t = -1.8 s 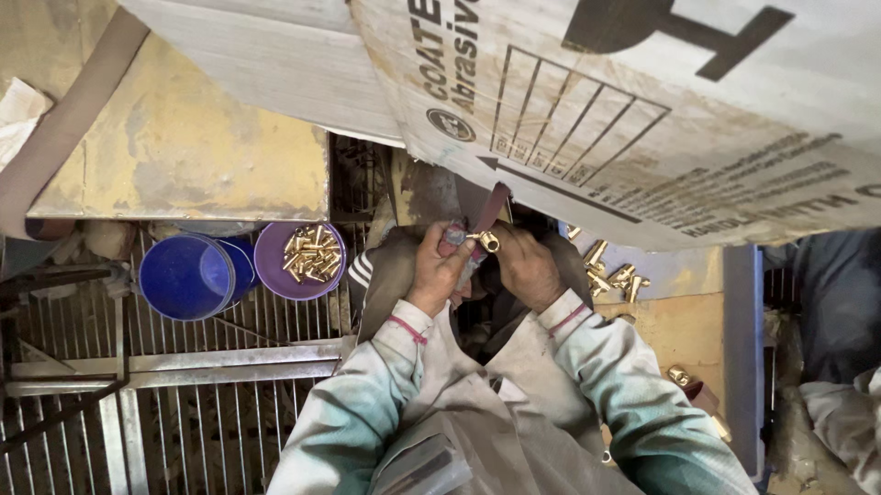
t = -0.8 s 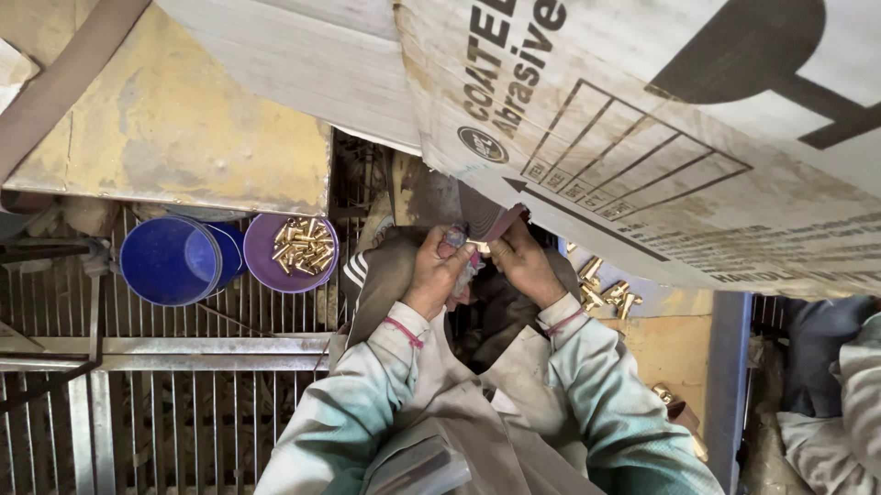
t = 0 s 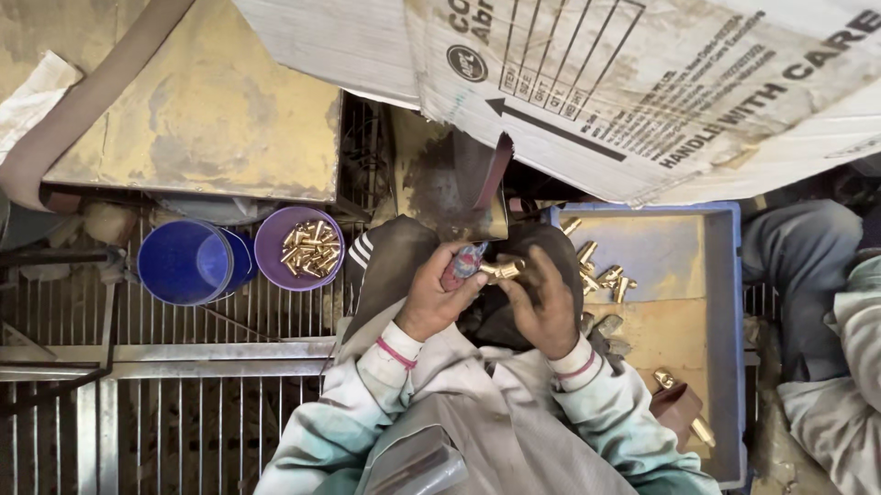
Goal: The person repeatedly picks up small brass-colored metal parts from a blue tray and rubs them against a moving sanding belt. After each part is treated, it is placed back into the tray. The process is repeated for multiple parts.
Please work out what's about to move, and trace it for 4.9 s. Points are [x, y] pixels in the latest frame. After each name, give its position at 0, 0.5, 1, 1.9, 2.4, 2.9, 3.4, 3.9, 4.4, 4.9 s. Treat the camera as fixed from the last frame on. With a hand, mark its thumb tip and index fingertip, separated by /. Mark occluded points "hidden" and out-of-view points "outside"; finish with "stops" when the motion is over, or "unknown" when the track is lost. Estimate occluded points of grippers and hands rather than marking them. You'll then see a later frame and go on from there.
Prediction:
cloth-wrapped holding tool: [463, 265] [439, 308] [369, 329] [469, 293] [478, 291] [474, 290] [468, 297] [458, 289] [464, 259] [456, 234]
brass tee fitting: [504, 271] [475, 313] hidden hidden hidden hidden hidden hidden hidden hidden
brass tee fitting: [570, 226] [570, 226] [570, 226] [570, 226] [598, 239] [631, 256] [538, 290] [491, 297] [496, 260] [487, 235]
left hand: [484, 277]/[478, 248] [464, 317]/[458, 291] [362, 312]/[366, 309] [483, 304]/[481, 294] [490, 302]/[487, 294] [487, 301]/[484, 292] [480, 299]/[479, 287] [469, 305]/[463, 281] [477, 269]/[469, 253] [474, 237]/[468, 227]
right hand: [508, 284]/[532, 246] [484, 318]/[482, 299] [451, 350]/[443, 317] [594, 282]/[603, 268] [582, 241]/[587, 229] [656, 256]/[628, 246] [540, 301]/[533, 290] [490, 306]/[493, 277] [501, 268]/[503, 248] [498, 238]/[495, 222]

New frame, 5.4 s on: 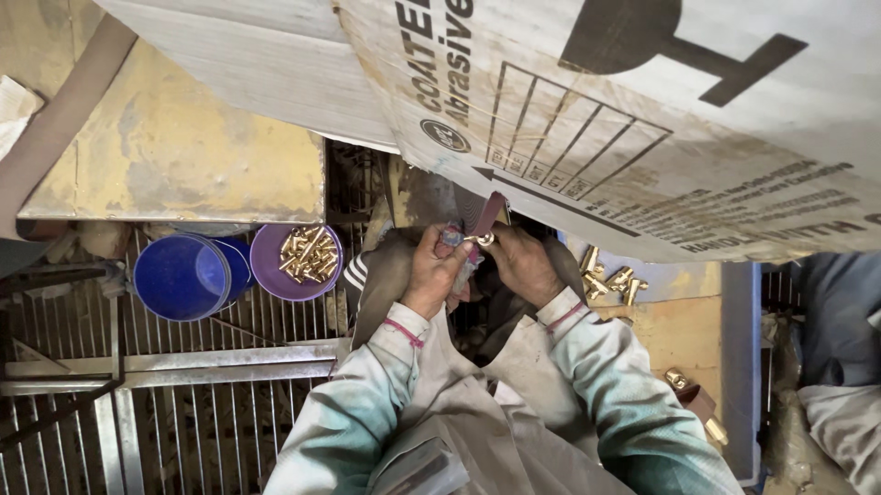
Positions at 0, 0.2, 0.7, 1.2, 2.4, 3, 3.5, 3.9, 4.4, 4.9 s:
cloth-wrapped holding tool: [450, 242] [449, 243] [449, 241] [448, 243] [459, 287] [453, 245] [450, 242] [446, 241] [448, 238] [459, 247]
brass tee fitting: [483, 239] [479, 241] [478, 246] [481, 245] [495, 297] [488, 253] [486, 239] [475, 239] [476, 240] [495, 257]
left hand: [468, 244]/[461, 231] [469, 244]/[460, 230] [468, 241]/[459, 231] [466, 243]/[457, 234] [477, 298]/[473, 274] [471, 251]/[464, 238] [470, 243]/[461, 231] [467, 242]/[458, 229] [465, 239]/[459, 229] [473, 261]/[462, 237]
right hand: [487, 244]/[488, 227] [484, 247]/[486, 230] [481, 243]/[478, 231] [487, 231]/[477, 242] [511, 303]/[508, 274] [501, 259]/[496, 239] [495, 246]/[488, 229] [485, 241]/[485, 226] [485, 225]/[478, 220] [509, 261]/[514, 241]

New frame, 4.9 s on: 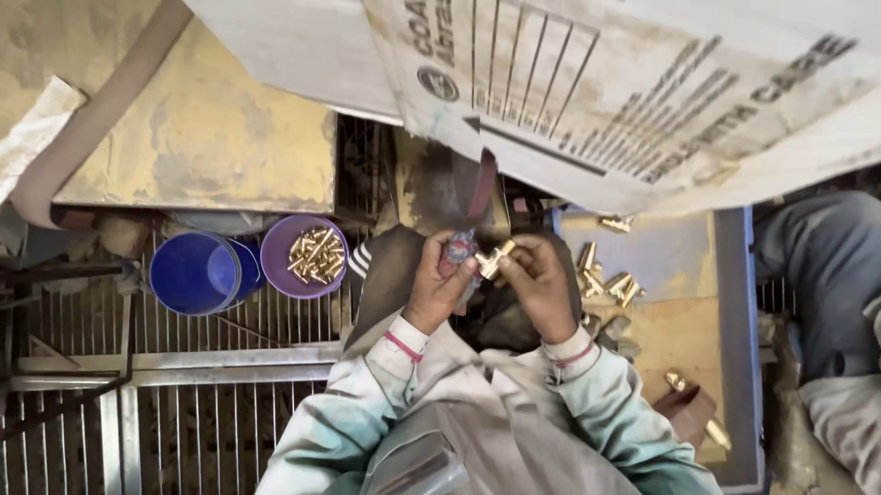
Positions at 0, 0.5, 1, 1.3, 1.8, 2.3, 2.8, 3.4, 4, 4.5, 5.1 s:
cloth-wrapped holding tool: [458, 250] [451, 282] [485, 313] [484, 316] [481, 322] [476, 305] [477, 304] [463, 307] [458, 308] [458, 264] [448, 246]
brass tee fitting: [493, 260] [486, 319] [481, 322] [313, 333] hidden hidden hidden hidden hidden hidden hidden
brass tee fitting: [586, 257] [586, 257] [586, 257] [586, 257] [586, 257] [586, 257] [606, 259] [548, 310] [489, 318] [486, 261] [480, 244]
left hand: [471, 263]/[461, 241] [455, 292]/[458, 261] [499, 325]/[491, 312] [502, 334]/[502, 313] [486, 338]/[487, 315] [487, 314]/[486, 303] [487, 315]/[486, 303] [473, 316]/[470, 304] [472, 324]/[471, 302] [471, 273]/[464, 257] [469, 249]/[461, 237]
right hand: [505, 262]/[510, 244] [485, 337]/[501, 318] [490, 326]/[495, 310] [438, 350]/[431, 320] [557, 311]/[565, 296] [588, 285]/[605, 267] [591, 260]/[605, 247] [559, 304]/[544, 304] [492, 323]/[491, 297] [498, 269]/[494, 252] [488, 251]/[487, 235]

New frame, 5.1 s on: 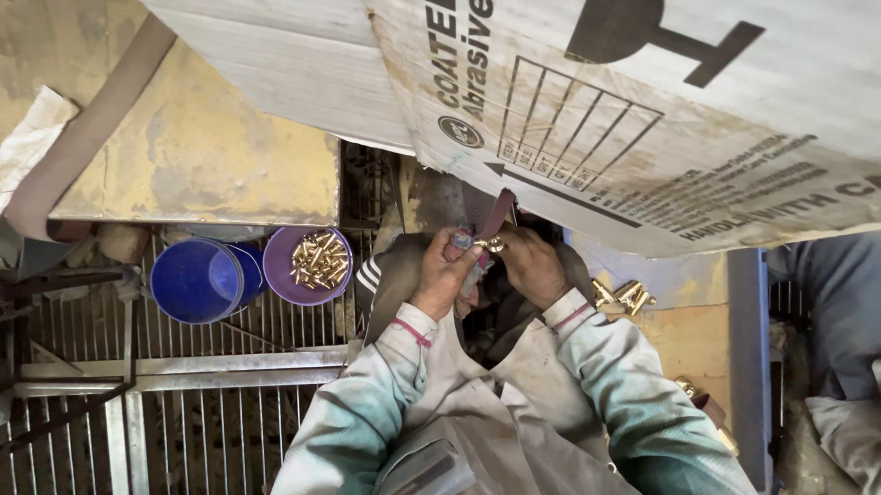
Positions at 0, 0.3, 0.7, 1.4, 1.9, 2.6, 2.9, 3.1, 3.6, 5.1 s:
cloth-wrapped holding tool: [458, 245] [458, 245] [455, 248] [452, 243] [475, 268] [467, 289] [466, 266] [462, 251] [456, 246] [454, 266]
brass tee fitting: [491, 243] [491, 242] [483, 246] [484, 249] [510, 270] [502, 300] [497, 277] [494, 263] [490, 245] [494, 282]
left hand: [480, 248]/[472, 235] [477, 248]/[470, 237] [473, 249]/[465, 238] [470, 246]/[464, 237] [491, 289]/[480, 260] [485, 300]/[482, 280] [480, 273]/[472, 254] [477, 260]/[472, 247] [475, 248]/[468, 235] [465, 278]/[454, 254]
right hand: [500, 249]/[498, 233] [493, 248]/[495, 233] [486, 254]/[488, 237] [492, 235]/[483, 243] [509, 286]/[506, 259] [518, 307]/[514, 278] [512, 285]/[506, 263] [509, 268]/[503, 251] [502, 252]/[495, 234] [508, 290]/[515, 270]

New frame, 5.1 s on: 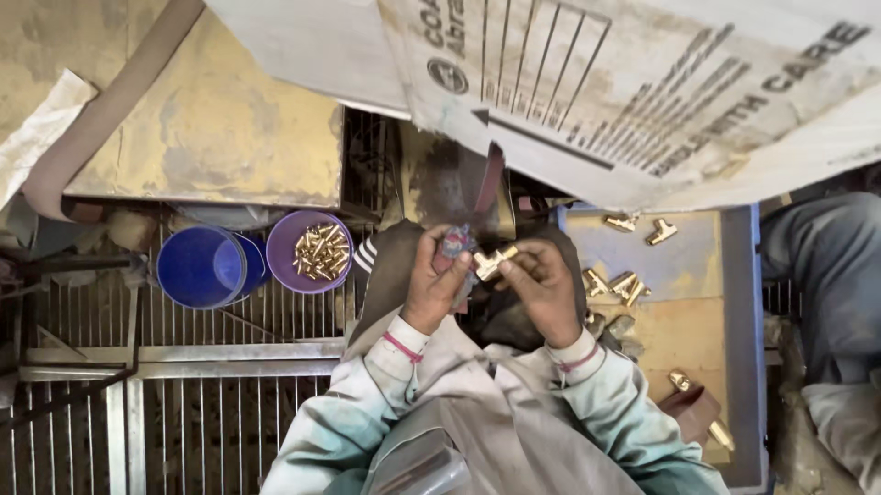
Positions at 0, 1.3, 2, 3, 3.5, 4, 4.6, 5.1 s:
cloth-wrapped holding tool: [454, 246] [441, 306] [486, 288] [481, 286] [459, 296] [460, 301] [483, 297] [490, 293]
brass tee fitting: [622, 282] [622, 282] [622, 282] [633, 302] [494, 293] [487, 302] [604, 275] [600, 279]
left hand: [465, 257]/[455, 235] [447, 305]/[448, 293] [498, 296]/[495, 286] [489, 289]/[485, 285] [469, 305]/[470, 290] [474, 311]/[473, 294] [494, 306]/[494, 295] [501, 301]/[499, 292]
right hand: [507, 268]/[513, 250] [486, 323]/[484, 309] [610, 297]/[624, 287] [677, 288]/[629, 288] [501, 308]/[496, 283] [490, 322]/[489, 285] [612, 271]/[603, 269] [625, 290]/[635, 288]

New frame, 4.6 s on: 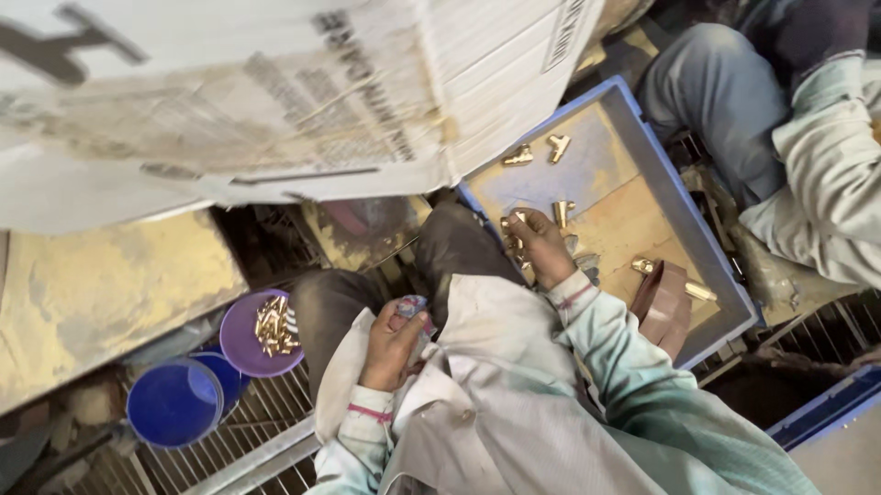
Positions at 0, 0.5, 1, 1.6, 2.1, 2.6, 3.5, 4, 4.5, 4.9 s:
cloth-wrapped holding tool: [409, 312] [411, 306] [408, 312] [390, 328] [381, 341] [372, 304] [351, 273] stops
brass tee fitting: [562, 213] [558, 211] [556, 219] [443, 283] [423, 311] [409, 278] [389, 252] [385, 255] [390, 256] [393, 258]
left hand: [423, 315]/[419, 304] [424, 308]/[421, 299] [421, 315]/[418, 308] [402, 333]/[398, 313] [401, 344]/[390, 322] [386, 306]/[375, 292] [368, 267]/[359, 261] stops
right hand: [513, 218]/[508, 219] [547, 219]/[556, 211] [553, 211]/[552, 211] [443, 309]/[430, 280] [418, 335]/[402, 308] [407, 294]/[394, 282] [388, 255]/[372, 244] [378, 263]/[370, 246] [378, 260]/[371, 248] [379, 249]/[380, 257]

